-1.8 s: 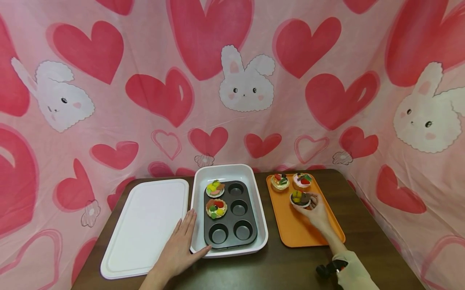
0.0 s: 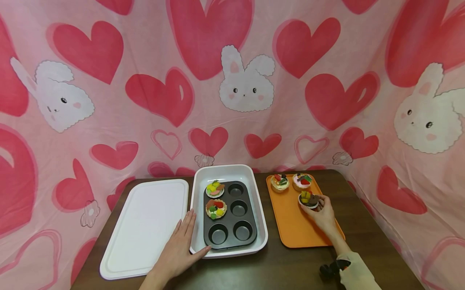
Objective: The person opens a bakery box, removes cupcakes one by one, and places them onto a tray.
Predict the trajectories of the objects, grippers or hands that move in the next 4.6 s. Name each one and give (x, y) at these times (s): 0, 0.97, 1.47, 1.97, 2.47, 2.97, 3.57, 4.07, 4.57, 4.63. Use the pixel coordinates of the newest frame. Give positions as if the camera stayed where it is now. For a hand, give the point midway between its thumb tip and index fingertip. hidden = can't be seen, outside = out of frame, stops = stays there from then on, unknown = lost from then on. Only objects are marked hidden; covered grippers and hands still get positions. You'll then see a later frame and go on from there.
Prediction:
right hand: (313, 202) (312, 202) (314, 203) (316, 204) (318, 202) (309, 198) (289, 199) (271, 196) (253, 193) (250, 192)

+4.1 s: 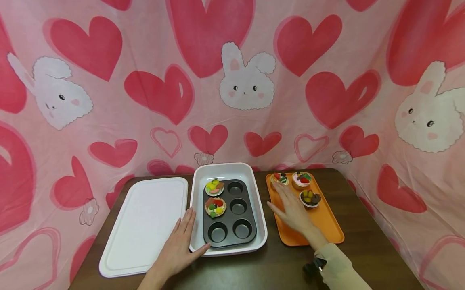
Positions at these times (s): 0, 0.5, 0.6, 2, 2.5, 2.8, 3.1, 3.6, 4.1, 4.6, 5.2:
cupcake with yellow fruit and pink topping: (214, 188) (214, 188) (214, 188) (214, 188) (213, 187) (212, 187) (213, 187) (213, 187) (215, 179) (219, 179) (222, 182)
right hand: (271, 195) (253, 191) (250, 191) (211, 186) (210, 186) (210, 186) (211, 190) (213, 192) (212, 186) (216, 184) (219, 187)

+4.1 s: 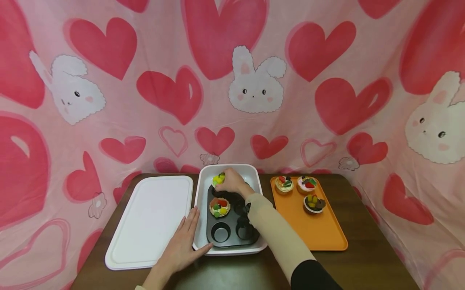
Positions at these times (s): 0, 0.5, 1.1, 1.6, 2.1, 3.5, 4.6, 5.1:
cupcake with yellow fruit and pink topping: (220, 180) (225, 179) (227, 183) (230, 184) (235, 184) (265, 189) (288, 201) (288, 203)
right hand: (217, 186) (221, 184) (224, 188) (227, 188) (231, 186) (266, 190) (289, 202) (290, 204)

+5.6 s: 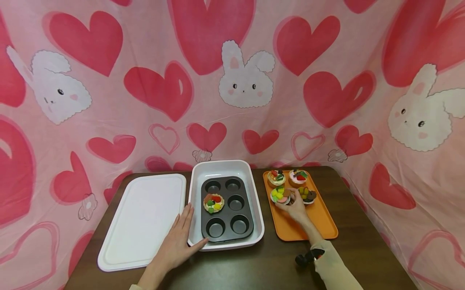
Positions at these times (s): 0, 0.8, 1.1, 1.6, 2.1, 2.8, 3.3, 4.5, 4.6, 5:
right hand: (282, 198) (283, 198) (285, 196) (285, 195) (281, 192) (249, 201) (226, 205) (213, 206) stops

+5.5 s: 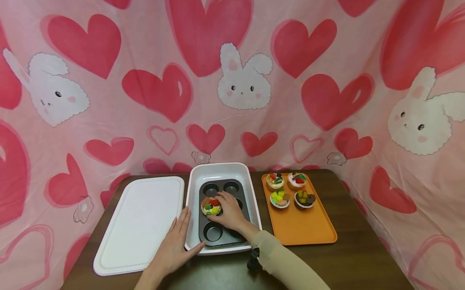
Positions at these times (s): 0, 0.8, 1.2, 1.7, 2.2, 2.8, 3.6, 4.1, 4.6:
cupcake with red, green and yellow fruit: (211, 207) (211, 209) (212, 203) (213, 202) (214, 200) (218, 194) (224, 194) (233, 198) (243, 201)
right hand: (210, 210) (209, 211) (210, 207) (211, 204) (211, 202) (218, 196) (225, 196) (235, 199) (245, 202)

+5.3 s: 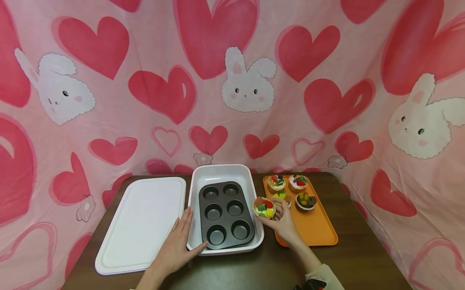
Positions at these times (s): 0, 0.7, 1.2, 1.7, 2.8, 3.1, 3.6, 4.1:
cupcake with red, green and yellow fruit: (264, 209) (283, 216) (298, 218) (309, 222) (316, 224) stops
right hand: (266, 209) (286, 217) (301, 220) (312, 223) (319, 227) stops

